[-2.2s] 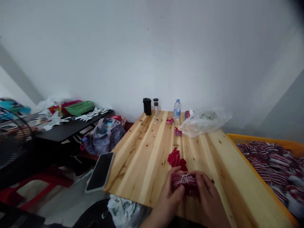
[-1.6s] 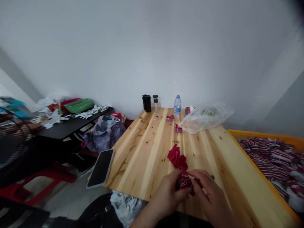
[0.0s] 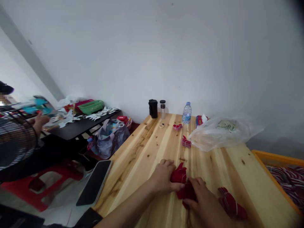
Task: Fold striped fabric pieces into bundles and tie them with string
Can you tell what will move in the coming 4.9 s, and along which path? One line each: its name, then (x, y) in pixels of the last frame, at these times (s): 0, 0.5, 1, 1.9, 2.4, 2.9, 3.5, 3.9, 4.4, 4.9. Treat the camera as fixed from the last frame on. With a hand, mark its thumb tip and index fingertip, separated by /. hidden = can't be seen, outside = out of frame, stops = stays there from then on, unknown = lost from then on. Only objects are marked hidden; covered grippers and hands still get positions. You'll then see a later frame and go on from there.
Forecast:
stack of red striped fabric pieces: (182, 182) (184, 186) (185, 185) (183, 185) (184, 184) (189, 187) (171, 170) (171, 177) (171, 191) (180, 191)
left hand: (184, 191)/(178, 172) (179, 182)/(182, 169) (180, 180)/(183, 180) (180, 188)/(179, 180) (181, 180)/(180, 169) (191, 203)/(190, 197) (172, 172)/(174, 168) (171, 179)/(176, 171) (172, 191)/(177, 178) unknown
right hand: (189, 198)/(186, 182) (189, 194)/(188, 181) (190, 192)/(190, 177) (185, 181)/(189, 186) (184, 179)/(186, 176) (195, 176)/(188, 178) (185, 179)/(188, 180) (180, 184)/(181, 179) (180, 180)/(178, 177) (184, 190)/(185, 178)

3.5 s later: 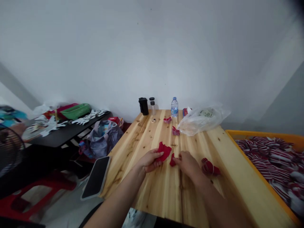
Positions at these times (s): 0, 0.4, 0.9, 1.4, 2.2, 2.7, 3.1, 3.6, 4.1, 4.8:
stack of red striped fabric pieces: (164, 152) (165, 157) (166, 163) (172, 161) (179, 170) (180, 171) (182, 171) stops
left hand: (165, 154)/(167, 151) (165, 158)/(168, 152) (166, 164)/(170, 157) unknown
right hand: (177, 159)/(179, 159) (173, 163)/(174, 160) (172, 158)/(170, 156) (175, 162)/(175, 155) (181, 175)/(180, 160) (180, 176)/(180, 160) (189, 174)/(187, 163) (183, 175)/(186, 161) (192, 172)/(191, 168) (195, 175)/(192, 176)

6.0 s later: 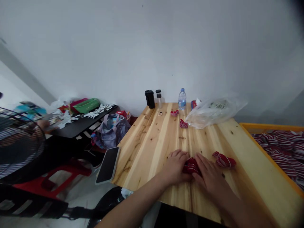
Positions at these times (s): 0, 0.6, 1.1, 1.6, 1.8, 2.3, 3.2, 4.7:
stack of red striped fabric pieces: (191, 167) (192, 169) (190, 170) (191, 165) (190, 165) (189, 166) (187, 157) (194, 168)
left hand: (194, 181)/(191, 159) (194, 178)/(192, 167) (192, 179)/(192, 170) (185, 171)/(194, 166) (188, 166)/(193, 163) (184, 153)/(188, 158) (185, 147)/(191, 152) (191, 161)/(194, 157)
right hand: (193, 173)/(193, 156) (198, 173)/(193, 158) (198, 175)/(193, 169) (199, 167)/(197, 161) (198, 167)/(195, 162) (201, 169)/(198, 164) (192, 155)/(190, 152) (203, 174)/(198, 168)

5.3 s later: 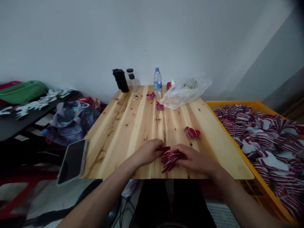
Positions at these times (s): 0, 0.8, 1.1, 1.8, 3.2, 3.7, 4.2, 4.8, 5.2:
stack of red striped fabric pieces: (171, 158) (165, 148) (166, 149) (165, 150) (164, 156) (172, 158) (171, 156) (166, 153) (167, 157)
left hand: (162, 151)/(162, 153) (165, 154)/(161, 141) (167, 157)/(166, 145) (166, 158)/(167, 145) (170, 164)/(172, 150) (172, 166)/(175, 150) (172, 166)/(175, 151) (167, 159)/(169, 145) (165, 165)/(169, 151)
right hand: (176, 162)/(170, 155) (168, 151)/(163, 142) (168, 153)/(164, 140) (167, 155)/(169, 141) (173, 150)/(165, 146) (178, 144)/(168, 146) (176, 145)/(173, 149) (166, 157)/(169, 140) (165, 156)/(163, 145)

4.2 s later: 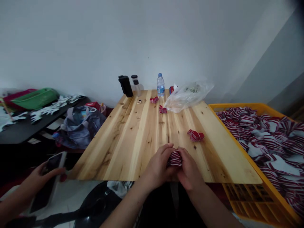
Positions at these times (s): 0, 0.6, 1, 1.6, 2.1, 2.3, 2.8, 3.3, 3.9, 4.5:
stack of red striped fabric pieces: (175, 158) (170, 155) (171, 159) (168, 155) (161, 146) (164, 150) (165, 156) (168, 151) (173, 152) (161, 151)
left hand: (177, 168)/(179, 153) (172, 161)/(173, 147) (170, 167)/(173, 153) (171, 161)/(172, 152) (159, 148)/(164, 150) (158, 150)/(163, 153) (159, 153)/(167, 161) (162, 148)/(170, 156) (166, 163)/(161, 142) (161, 160)/(164, 143)
right hand: (179, 147)/(176, 151) (170, 159)/(172, 142) (170, 158)/(167, 147) (174, 160)/(171, 144) (178, 152)/(174, 137) (168, 164)/(169, 136) (163, 162)/(161, 151) (167, 153)/(166, 146) (177, 154)/(176, 145) (164, 155)/(160, 148)

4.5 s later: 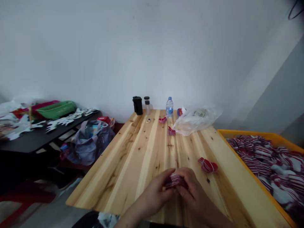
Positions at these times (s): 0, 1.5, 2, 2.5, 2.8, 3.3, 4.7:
stack of red striped fabric pieces: (175, 182) hidden hidden (162, 157) (167, 169) (179, 207) (174, 209)
pale rubber band: hidden hidden hidden (198, 112) (190, 164) hidden (187, 198)
right hand: (179, 187)/(174, 178) (193, 119)/(194, 117) (194, 118)/(196, 118) (198, 112)/(198, 113) (187, 162)/(184, 163) (181, 219)/(175, 196) (189, 207)/(183, 192)

